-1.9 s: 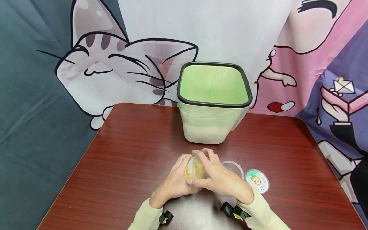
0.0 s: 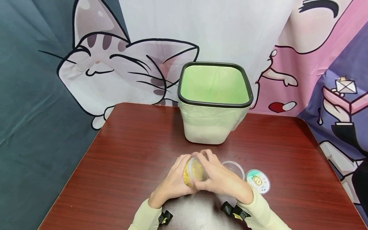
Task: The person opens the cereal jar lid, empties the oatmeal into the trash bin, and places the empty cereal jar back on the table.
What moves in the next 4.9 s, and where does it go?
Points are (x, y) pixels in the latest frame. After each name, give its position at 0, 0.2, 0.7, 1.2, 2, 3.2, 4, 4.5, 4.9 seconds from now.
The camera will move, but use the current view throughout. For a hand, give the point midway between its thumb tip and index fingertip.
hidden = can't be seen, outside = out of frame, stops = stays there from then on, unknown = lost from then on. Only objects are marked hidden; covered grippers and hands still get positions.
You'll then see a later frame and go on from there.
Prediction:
translucent round jar lid: (198, 169) (198, 171) (199, 169) (198, 169) (199, 170) (198, 171) (218, 164) (251, 157) (272, 165)
right hand: (191, 170) (191, 172) (189, 171) (190, 171) (189, 172) (191, 176) (210, 165) (244, 155) (265, 162)

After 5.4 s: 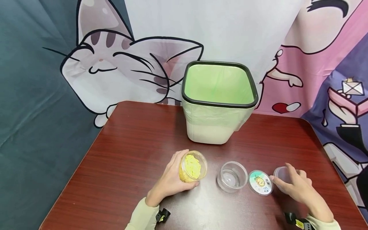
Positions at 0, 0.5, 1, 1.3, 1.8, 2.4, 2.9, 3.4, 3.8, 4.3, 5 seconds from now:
clear plastic cereal jar: (193, 167) (194, 161) (190, 153) (191, 153) (190, 152) (189, 146) (189, 139) (188, 132) (185, 121) (185, 99) (188, 74)
translucent round jar lid: (283, 176) (285, 183) (284, 186) (284, 186) (284, 187) (284, 187) (284, 187) hidden hidden hidden hidden
left hand: (194, 168) (195, 162) (191, 154) (192, 153) (191, 153) (190, 147) (190, 139) (188, 131) (184, 121) (184, 102) (188, 74)
right hand: (282, 171) (281, 176) (282, 177) (281, 174) (275, 158) (271, 136) (260, 109) (254, 97) (251, 99) (254, 97) (254, 96)

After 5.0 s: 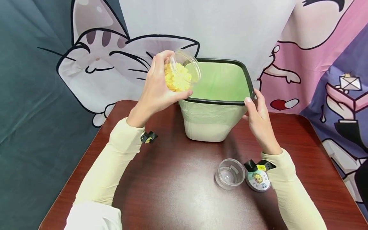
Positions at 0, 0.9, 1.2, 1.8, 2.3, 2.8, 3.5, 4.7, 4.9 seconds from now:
clear plastic cereal jar: (182, 72) (191, 71) (192, 70) (197, 69) (199, 70) (201, 72) stops
left hand: (182, 72) (192, 69) (193, 67) (192, 65) (192, 64) (195, 66) (195, 66) (200, 62) (199, 63)

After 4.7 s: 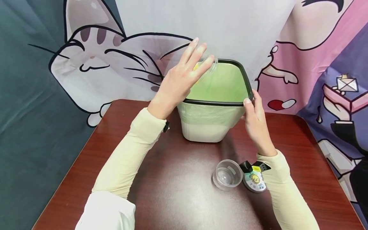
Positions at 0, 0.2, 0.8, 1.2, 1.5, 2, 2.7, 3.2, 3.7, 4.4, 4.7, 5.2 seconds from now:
left hand: (198, 62) (197, 63) (197, 64) (199, 64) (201, 66) (196, 70) (205, 72) (205, 68) (207, 67) (199, 65) stops

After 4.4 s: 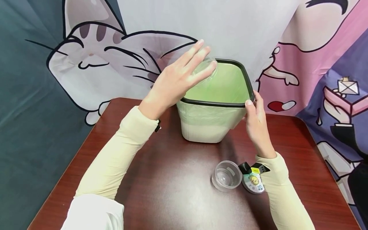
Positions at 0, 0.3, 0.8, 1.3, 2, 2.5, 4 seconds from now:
clear plastic cereal jar: (201, 67) (206, 67) (204, 67) (202, 68) (192, 66) (188, 71) (177, 80)
left hand: (201, 65) (205, 65) (203, 64) (200, 67) (190, 66) (186, 72) (176, 84)

